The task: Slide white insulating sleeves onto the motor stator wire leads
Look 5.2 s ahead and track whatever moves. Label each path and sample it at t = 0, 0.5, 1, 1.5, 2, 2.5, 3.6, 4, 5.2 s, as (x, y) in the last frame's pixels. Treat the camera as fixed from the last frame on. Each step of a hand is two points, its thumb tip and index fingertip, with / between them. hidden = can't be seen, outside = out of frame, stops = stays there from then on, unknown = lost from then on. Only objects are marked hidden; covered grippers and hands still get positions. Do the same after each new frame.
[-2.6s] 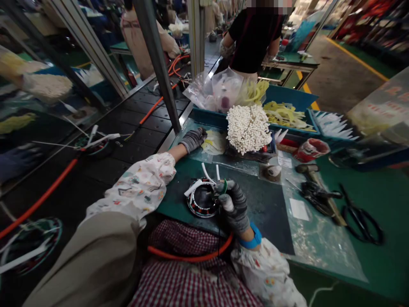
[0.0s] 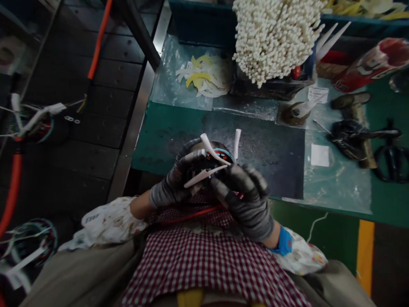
motor stator with orange cable: (213, 166) (216, 169) (216, 169) (217, 168) (225, 162) (225, 162) (216, 150) stops
left hand: (203, 182)/(203, 151) (212, 195)/(213, 159) (215, 191)/(216, 157) (220, 190)/(211, 159) (224, 176)/(231, 147) (222, 174)/(231, 150) (212, 164)/(219, 162) (206, 173)/(215, 165) (223, 172)/(220, 165)
right hand: (220, 185)/(207, 180) (218, 178)/(219, 154) (220, 177)/(223, 153) (224, 175)/(219, 154) (233, 175)/(226, 164) (229, 180)/(220, 166) (243, 143)/(234, 136) (274, 81)/(282, 66) unknown

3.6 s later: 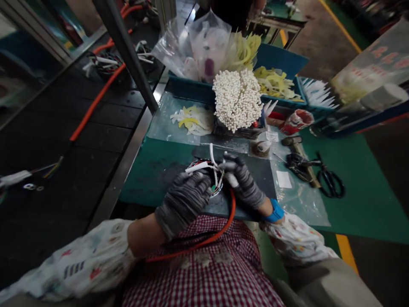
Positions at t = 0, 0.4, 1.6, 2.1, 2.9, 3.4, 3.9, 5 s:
left hand: (203, 191)/(209, 189) (198, 201)/(206, 193) (214, 199)/(210, 192) stops
right hand: (228, 172)/(221, 166) (244, 128)/(247, 120) unknown

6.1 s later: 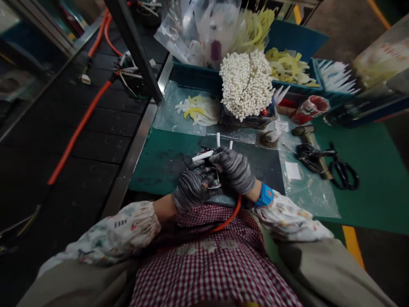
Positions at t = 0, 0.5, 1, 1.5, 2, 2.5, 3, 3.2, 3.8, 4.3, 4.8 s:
thin white tie string: (217, 177) (223, 152) stops
thin white tie string: hidden hidden hidden hidden (221, 189) (220, 189) (219, 193) (216, 190) (211, 185) (211, 180) (210, 174)
right hand: (214, 160)/(211, 161) (211, 164)/(205, 149) (229, 105)/(230, 99) (273, 103)/(283, 111) (247, 192)/(257, 203) (251, 205)/(234, 202) (244, 216)/(226, 212) (226, 208)/(218, 202) (210, 165)/(207, 167) (212, 174)/(212, 173) (213, 185)/(212, 179)

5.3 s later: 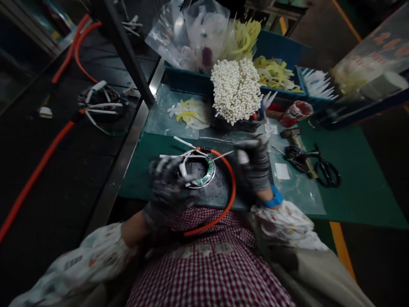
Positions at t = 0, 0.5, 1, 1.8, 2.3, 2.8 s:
motor stator with orange cable: (199, 169) (199, 167) (199, 166) (197, 187) (204, 182) (217, 173)
thin white tie string: (222, 155) (222, 155) (222, 155) (214, 200) hidden hidden
thin white tie string: hidden hidden hidden (205, 220) (210, 214) (224, 206)
small white glue bottle: (262, 139) (264, 138) (253, 168) (212, 204) (225, 196) (238, 188)
right hand: (241, 150)/(236, 149) (260, 136)/(264, 135) (245, 171)/(246, 169) (206, 206)/(201, 197) (220, 200)/(216, 191) (230, 190)/(235, 191)

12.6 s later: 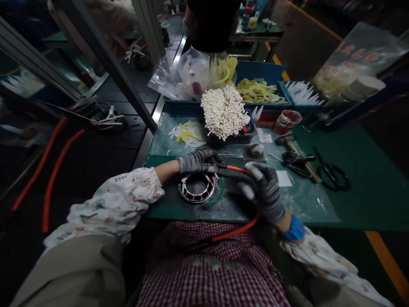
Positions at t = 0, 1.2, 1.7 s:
left hand: (219, 171)/(221, 164) (173, 152)/(181, 152) (181, 139)/(181, 136)
right hand: (238, 184)/(239, 167) (213, 188)/(208, 177) (199, 196)/(198, 192)

